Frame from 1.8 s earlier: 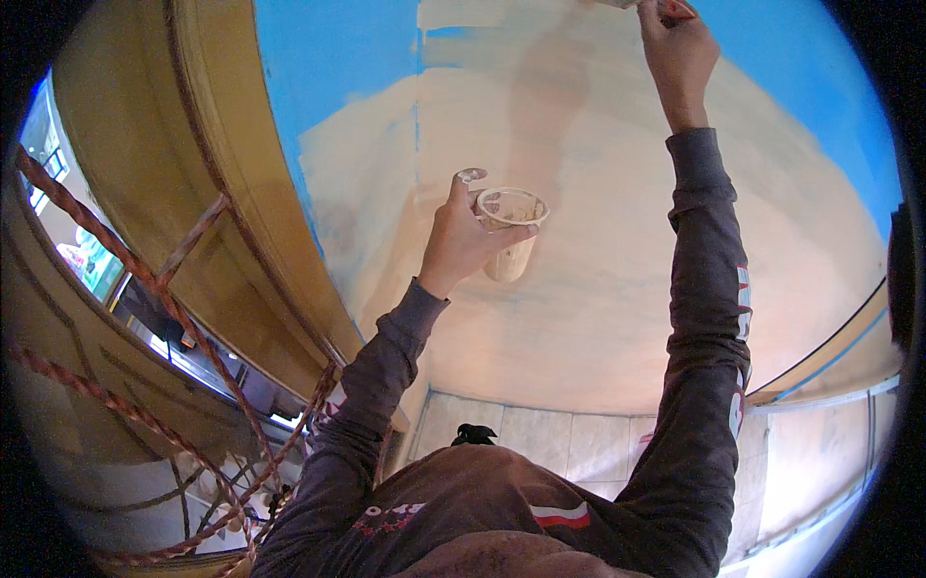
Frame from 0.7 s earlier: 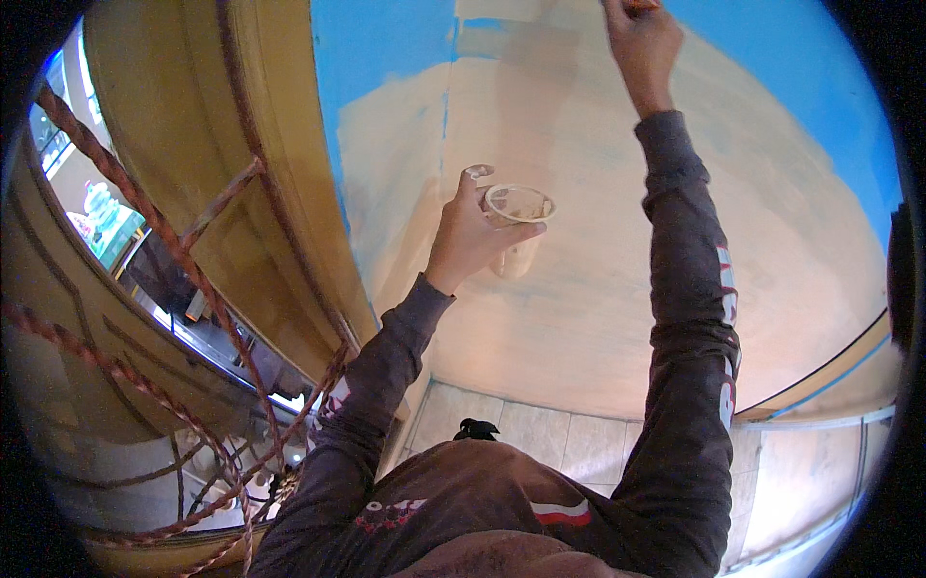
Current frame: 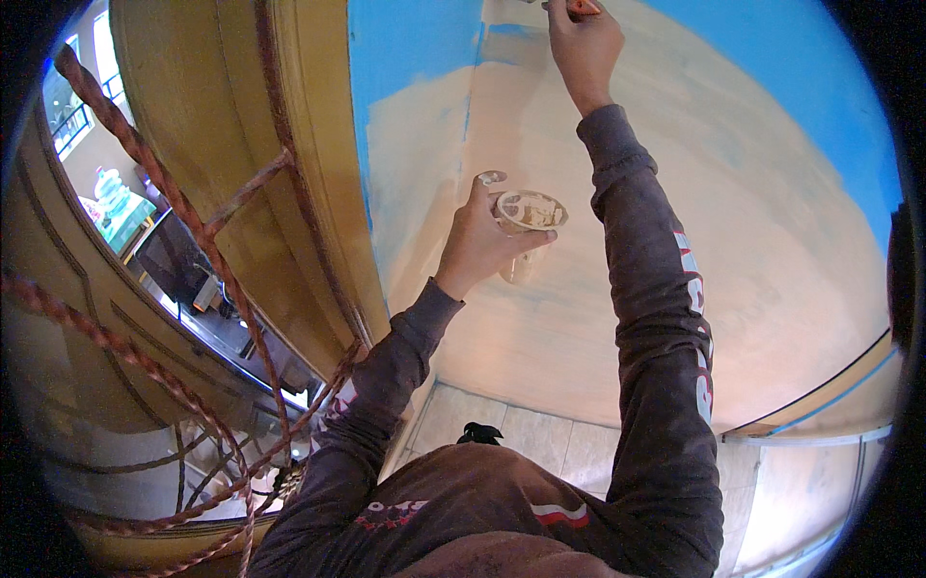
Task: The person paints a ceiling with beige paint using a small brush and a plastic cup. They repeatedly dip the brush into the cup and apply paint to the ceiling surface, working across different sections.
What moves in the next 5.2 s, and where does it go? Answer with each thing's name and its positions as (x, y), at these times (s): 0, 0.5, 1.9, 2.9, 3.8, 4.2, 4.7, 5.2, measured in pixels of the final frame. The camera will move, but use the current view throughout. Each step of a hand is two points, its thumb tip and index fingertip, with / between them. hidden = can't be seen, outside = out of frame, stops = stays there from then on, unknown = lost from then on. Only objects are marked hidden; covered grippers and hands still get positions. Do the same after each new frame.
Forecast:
clear plastic paint cup: (528, 231) (530, 231) (532, 234) (539, 238) stops
small paintbrush with orange-tipped handle: (557, 4) (550, 10) (554, 48) (656, 74) (752, 113) (606, 35) (692, 68) (759, 108)
left hand: (547, 236)/(505, 177) (548, 237)/(505, 177) (548, 237)/(508, 180) (557, 243)/(516, 181) (562, 249)/(525, 183) (559, 249)/(527, 184) (549, 244)/(515, 184) (559, 249)/(520, 186)
right hand: outside (561, 6)/(561, 7) (570, 49)/(572, 49) (664, 77)/(659, 74) (765, 119)/(761, 115) (624, 24)/(619, 24) (654, 28)/(649, 29) (771, 105)/(769, 109)

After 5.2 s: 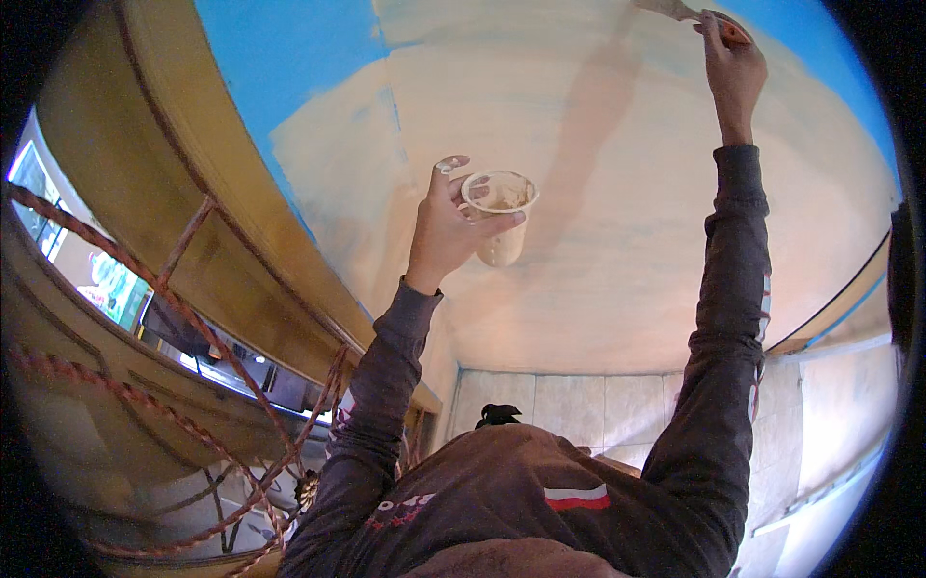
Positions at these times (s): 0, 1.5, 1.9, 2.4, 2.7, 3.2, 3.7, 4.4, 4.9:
small paintbrush with orange-tipped handle: (692, 14) outside outside (784, 11) outside hidden hidden hidden hidden
left hand: (518, 215)/(466, 163) (521, 220)/(471, 160) (521, 220)/(465, 162) (516, 226)/(464, 160) (520, 229)/(464, 160) (526, 230)/(461, 159) (532, 228)/(460, 160) (523, 236)/(462, 161) (513, 244)/(468, 166)
right hand: (703, 7)/(703, 12) outside outside (805, 26)/(793, 13) outside outside outside outside outside

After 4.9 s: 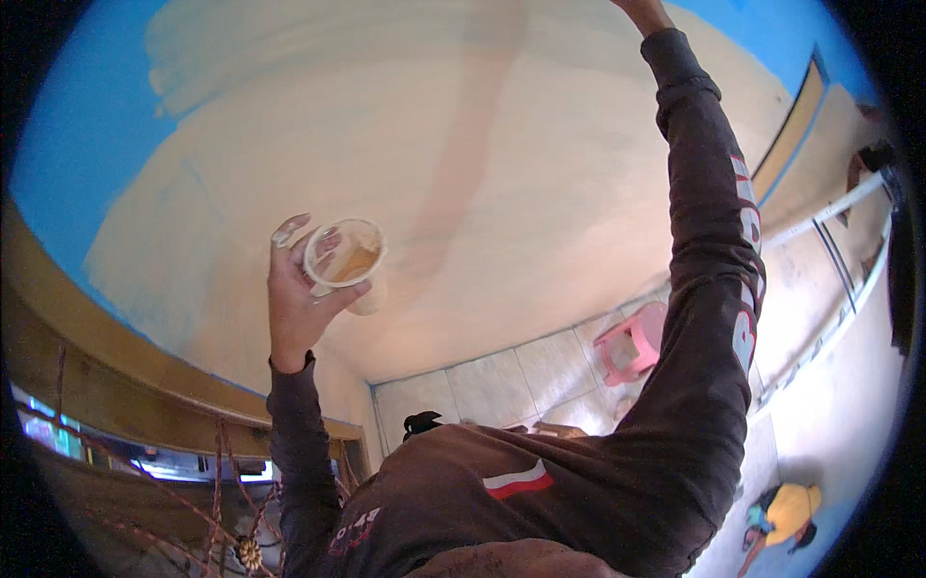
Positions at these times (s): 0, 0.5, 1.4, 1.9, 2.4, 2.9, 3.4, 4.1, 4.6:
small paintbrush with orange-tipped handle: hidden outside (373, 138) outside outside outside (697, 15) hidden hidden
right hand: outside outside (386, 106)/(378, 113) outside outside outside (692, 11)/(698, 7) outside outside

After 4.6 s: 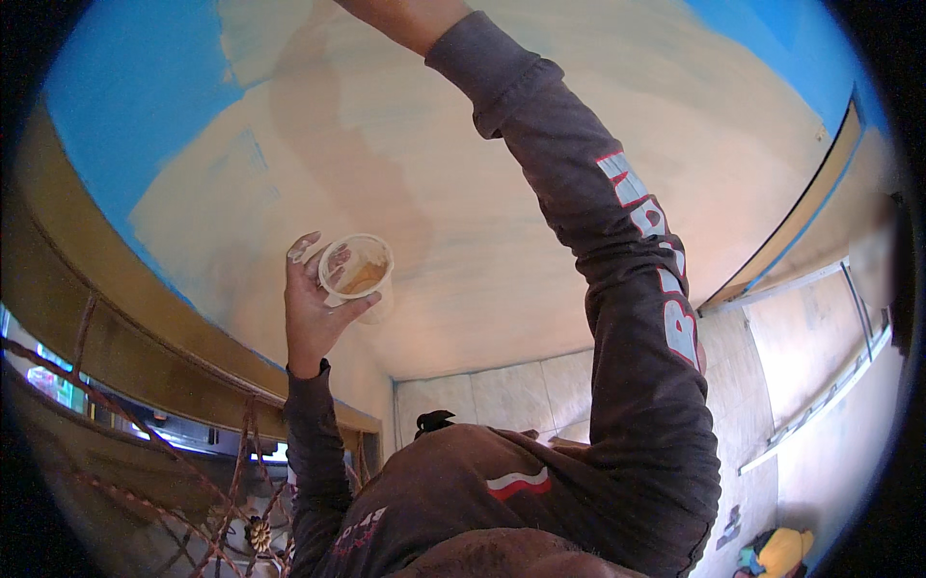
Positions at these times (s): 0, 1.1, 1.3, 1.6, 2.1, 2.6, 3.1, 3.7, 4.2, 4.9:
clear plastic paint cup: (357, 275) (399, 298) (408, 304) (417, 311) (413, 305) (424, 298) (455, 279) (469, 204) (493, 169) (512, 181)
small paintbrush with orange-tipped handle: hidden (417, 263) (410, 283) (409, 295) (435, 269) (472, 267) (507, 250) (537, 172) (570, 138) (594, 158)
left hand: (372, 297)/(315, 236) (419, 326)/(363, 266) (428, 334)/(372, 272) (437, 344)/(381, 276) (434, 336)/(379, 271) (443, 326)/(393, 262) (471, 308)/(427, 235) (492, 219)/(444, 149) (510, 169)/(462, 106) (532, 189)/(488, 122)
right hand: outside (415, 253)/(416, 249) (409, 283)/(408, 274) (413, 295)/(406, 289) (436, 251)/(440, 253) (490, 234)/(485, 248) (549, 213)/(523, 241) (574, 164)/(557, 171) (612, 132)/(594, 139) (632, 149)/(614, 152)

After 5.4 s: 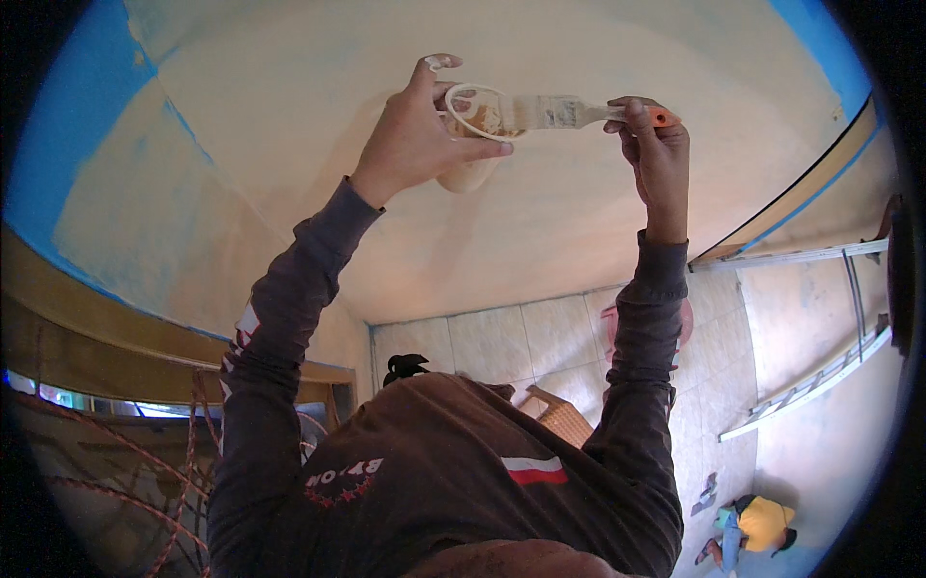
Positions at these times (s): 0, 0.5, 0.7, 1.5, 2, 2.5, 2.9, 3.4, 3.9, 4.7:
clear plastic paint cup: (479, 130) (470, 138) (468, 139) (463, 141) (454, 140) (456, 150) (457, 151) (462, 157) (452, 164) (547, 29)
small paintbrush with orange-tipped handle: (586, 113) (583, 122) (581, 121) (566, 110) (560, 111) (560, 109) (557, 120) (568, 117) (576, 131) outside
left hand: (502, 148)/(459, 64) (492, 157)/(452, 74) (488, 157)/(447, 74) (490, 165)/(436, 79) (479, 164)/(429, 76) (479, 176)/(431, 89) (479, 178)/(431, 91) (480, 189)/(436, 98) (475, 190)/(432, 102) (577, 17)/outside
right hand: (630, 100)/(611, 102) (626, 108)/(608, 109) (622, 105)/(605, 108) (609, 92)/(590, 95) (604, 93)/(584, 97) (608, 90)/(585, 95) (602, 96)/(582, 103) (613, 88)/(595, 95) (620, 102)/(605, 108) (713, 17)/(693, 24)

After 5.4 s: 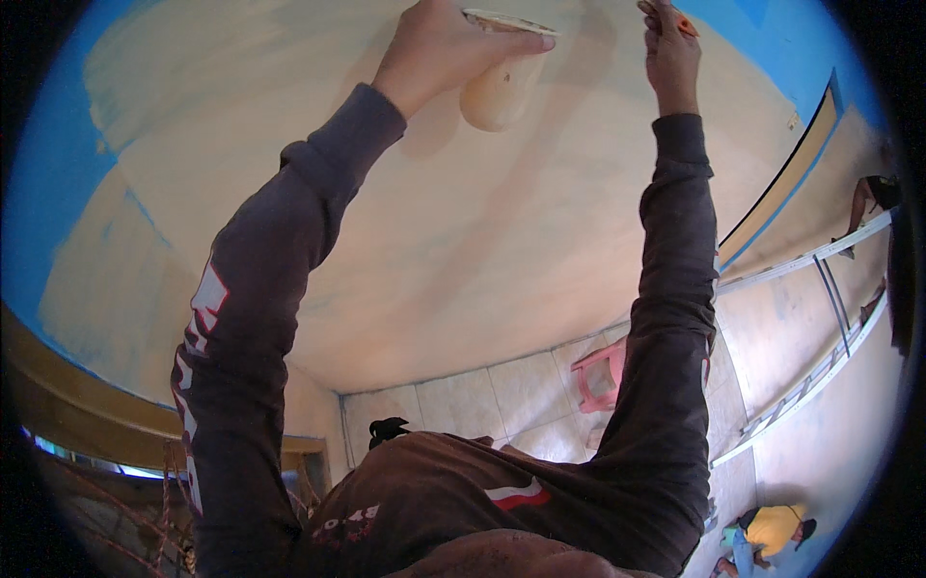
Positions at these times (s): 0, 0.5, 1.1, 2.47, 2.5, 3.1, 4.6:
clear plastic paint cup: (505, 68) (468, 96) (326, 161) (226, 222) (225, 222) (220, 254) (306, 154)
small paintbrush with orange-tipped handle: (658, 12) (728, 48) hidden hidden hidden hidden (761, 32)
left hand: (539, 38)/outside (498, 77)/(437, 15) (342, 144)/(293, 85) (248, 231)/(193, 168) (245, 234)/(191, 170) (244, 267)/(185, 203) (325, 195)/(250, 93)
right hand: (663, 0)/(650, 5) (738, 47)/(737, 45) outside outside outside outside (765, 31)/(761, 31)

